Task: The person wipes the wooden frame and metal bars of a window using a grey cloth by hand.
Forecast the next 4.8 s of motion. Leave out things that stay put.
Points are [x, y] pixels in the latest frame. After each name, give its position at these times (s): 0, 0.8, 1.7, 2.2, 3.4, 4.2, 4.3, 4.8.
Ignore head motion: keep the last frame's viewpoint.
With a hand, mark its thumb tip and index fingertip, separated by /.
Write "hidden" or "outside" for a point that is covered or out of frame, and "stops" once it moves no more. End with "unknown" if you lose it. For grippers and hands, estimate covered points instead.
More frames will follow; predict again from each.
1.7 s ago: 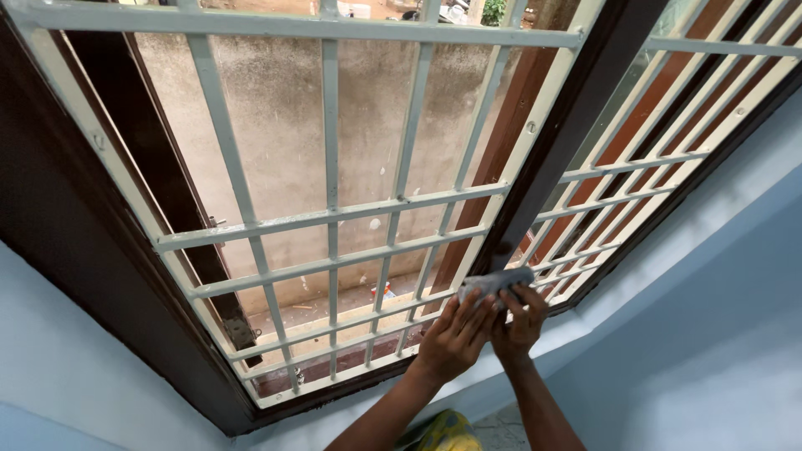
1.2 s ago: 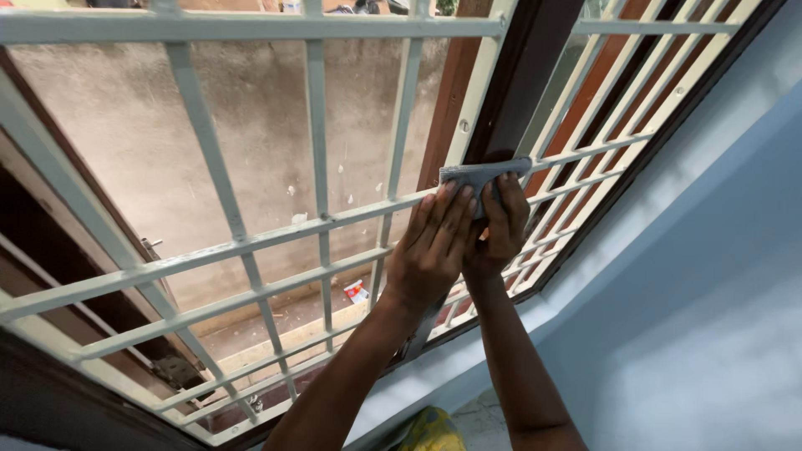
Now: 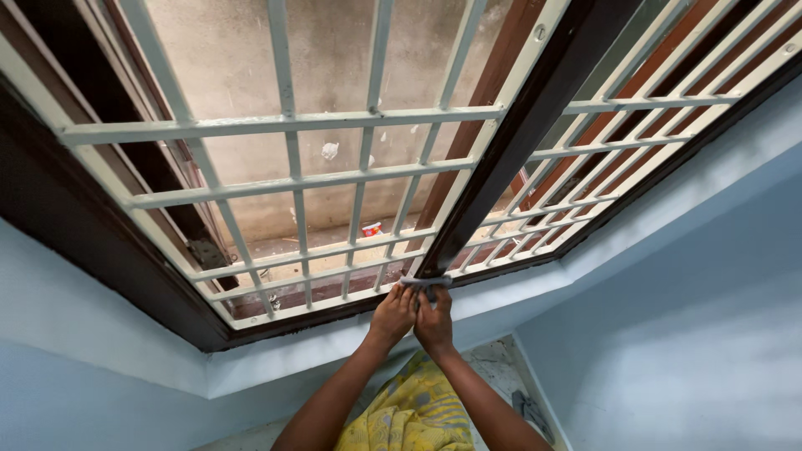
grey cloth: [426, 283] [221, 348] [220, 358] [263, 332] [361, 328] [380, 308] [388, 303] [378, 294]
left hand: [414, 307]/[415, 288] [220, 390]/[218, 361] [224, 395]/[209, 371] [226, 391]/[208, 364] [285, 381]/[251, 367] [316, 283]/[309, 299] [314, 283]/[307, 298] [315, 280]/[307, 293]
right hand: [420, 304]/[423, 287] [242, 365]/[219, 348] [246, 345]/[226, 321] [267, 345]/[264, 313] [367, 330]/[346, 319] [391, 332]/[382, 305] [393, 328]/[385, 298] [374, 293]/[373, 278]

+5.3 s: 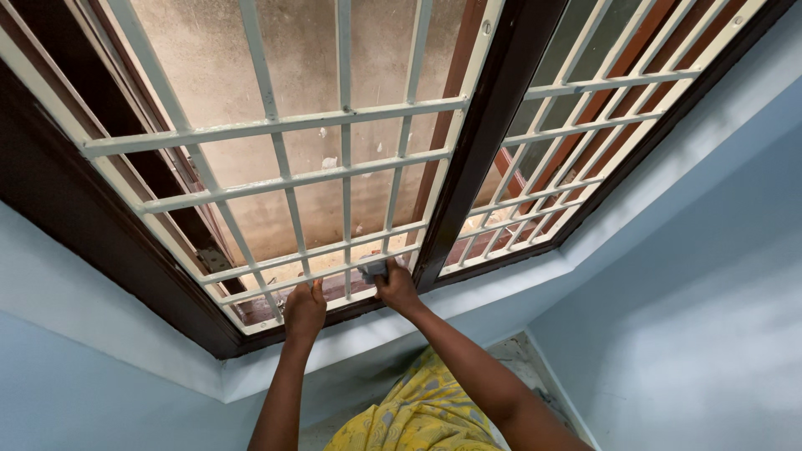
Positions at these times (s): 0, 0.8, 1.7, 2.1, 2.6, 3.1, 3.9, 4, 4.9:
grey cloth: [373, 269] [417, 260] [398, 286] [403, 237] [422, 193] [416, 239] [259, 188] [186, 205] [180, 226]
left hand: [319, 279]/[313, 293] [316, 280]/[311, 294] [316, 281]/[312, 292] [315, 281]/[310, 293] [311, 282]/[306, 291] [311, 287]/[304, 295] [305, 283]/[300, 293] [304, 285]/[300, 293] [302, 293]/[300, 290]
right hand: [375, 273]/[377, 265] [421, 272]/[420, 255] [405, 297]/[405, 286] [404, 249]/[412, 242] [424, 210]/[437, 181] [422, 239]/[422, 215] [253, 223]/[256, 177] [202, 239]/[191, 192] [221, 241]/[183, 211]

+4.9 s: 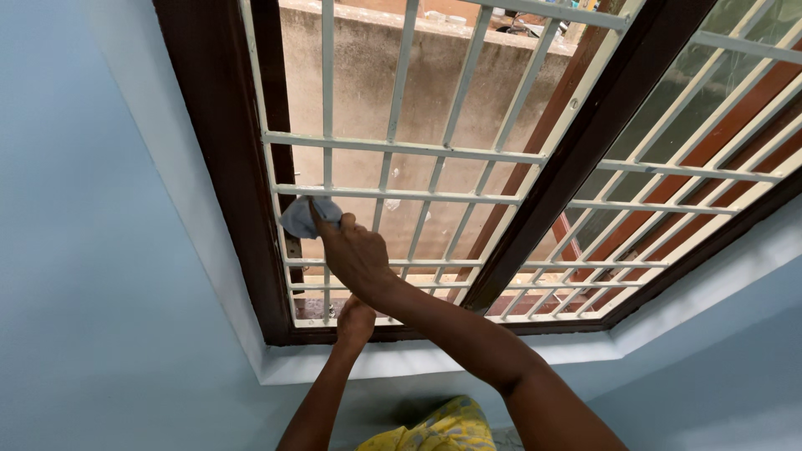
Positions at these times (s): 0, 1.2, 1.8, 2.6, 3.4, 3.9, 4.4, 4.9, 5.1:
grey cloth: [308, 215] [441, 236] [429, 235] [475, 227] [505, 237] [500, 260] [472, 261] [402, 259] [398, 230]
left hand: [368, 302]/[365, 299] [339, 228]/[329, 216] stops
right hand: [333, 235]/[314, 205] [435, 254]/[440, 233] [413, 236]/[419, 240] [461, 229]/[465, 216] [491, 250]/[489, 238] [483, 274]/[488, 259] [451, 270]/[457, 263] [389, 274]/[391, 259] [376, 256]/[384, 237]

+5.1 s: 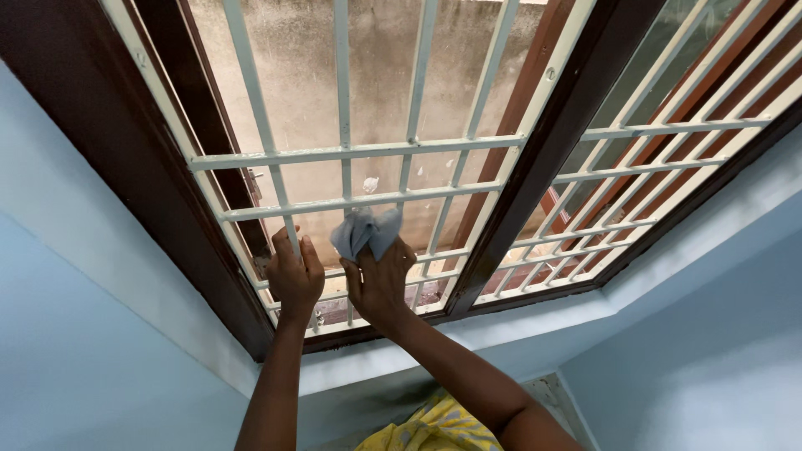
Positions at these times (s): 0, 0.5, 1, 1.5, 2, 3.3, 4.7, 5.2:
grey cloth: [366, 232] [367, 263] [320, 277] [379, 270] [432, 265] [453, 283] [339, 310] [335, 314]
left hand: [304, 238]/[293, 226] [308, 237]/[309, 242] [302, 238]/[310, 237] [306, 236]/[312, 236] [305, 236]/[295, 235] [307, 239]/[295, 239] [308, 241]/[320, 238] [306, 241]/[314, 241]
right hand: [345, 265]/[351, 241] [361, 287]/[358, 271] [311, 304]/[309, 285] [364, 295]/[373, 265] [425, 282]/[428, 263] [442, 303]/[451, 273] [350, 330]/[332, 300] [343, 337]/[331, 312]

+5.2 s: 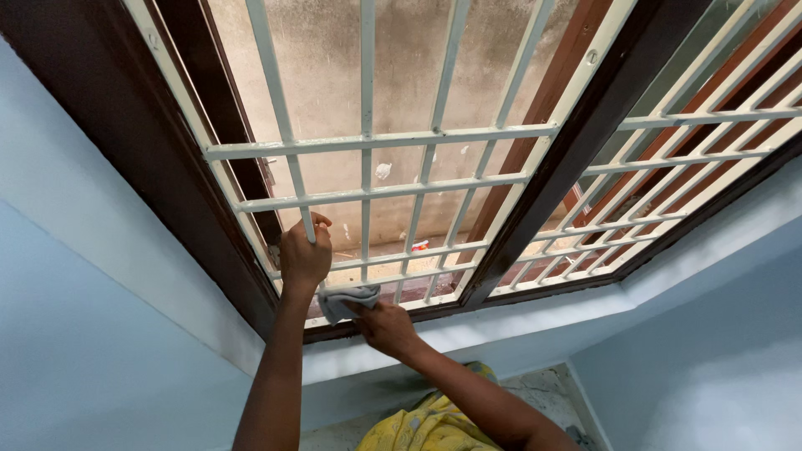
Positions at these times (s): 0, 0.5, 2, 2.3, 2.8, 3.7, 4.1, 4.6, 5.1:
grey cloth: [347, 301] [366, 291] [414, 303] [426, 309] [440, 292] [476, 349] [476, 304] [468, 301] [507, 264]
right hand: [355, 323]/[344, 299] [360, 291]/[362, 292] [422, 317]/[422, 302] [437, 320]/[432, 308] [440, 313]/[437, 278] [507, 346]/[492, 338] [485, 308]/[499, 287] [474, 297]/[483, 298] [493, 273]/[498, 261]

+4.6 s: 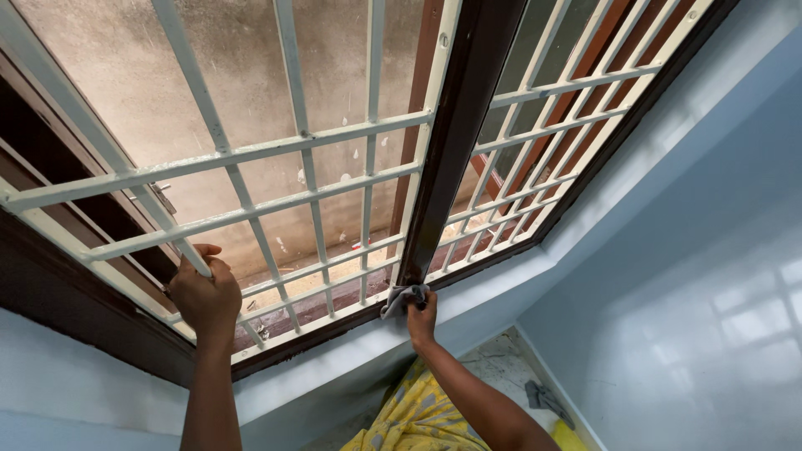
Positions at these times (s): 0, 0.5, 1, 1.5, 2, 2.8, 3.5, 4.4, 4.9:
grey cloth: [403, 298] [427, 256] [433, 205] [455, 132] [298, 159] [25, 254] [172, 354] [258, 361] [366, 328]
left hand: [210, 266]/[217, 253] [211, 269]/[216, 256] [204, 271]/[209, 258] [203, 271]/[209, 261] [210, 270]/[214, 260] [140, 350]/[74, 352] [241, 348]/[174, 344] [326, 358]/[265, 355] [424, 353]/[375, 320]
right hand: [408, 293]/[417, 291] [416, 267]/[416, 255] [408, 232]/[413, 206] [436, 156]/[473, 121] [273, 205]/[280, 151] [0, 303]/outside [172, 400]/[149, 386] [275, 395]/[249, 386] [371, 359]/[349, 341]

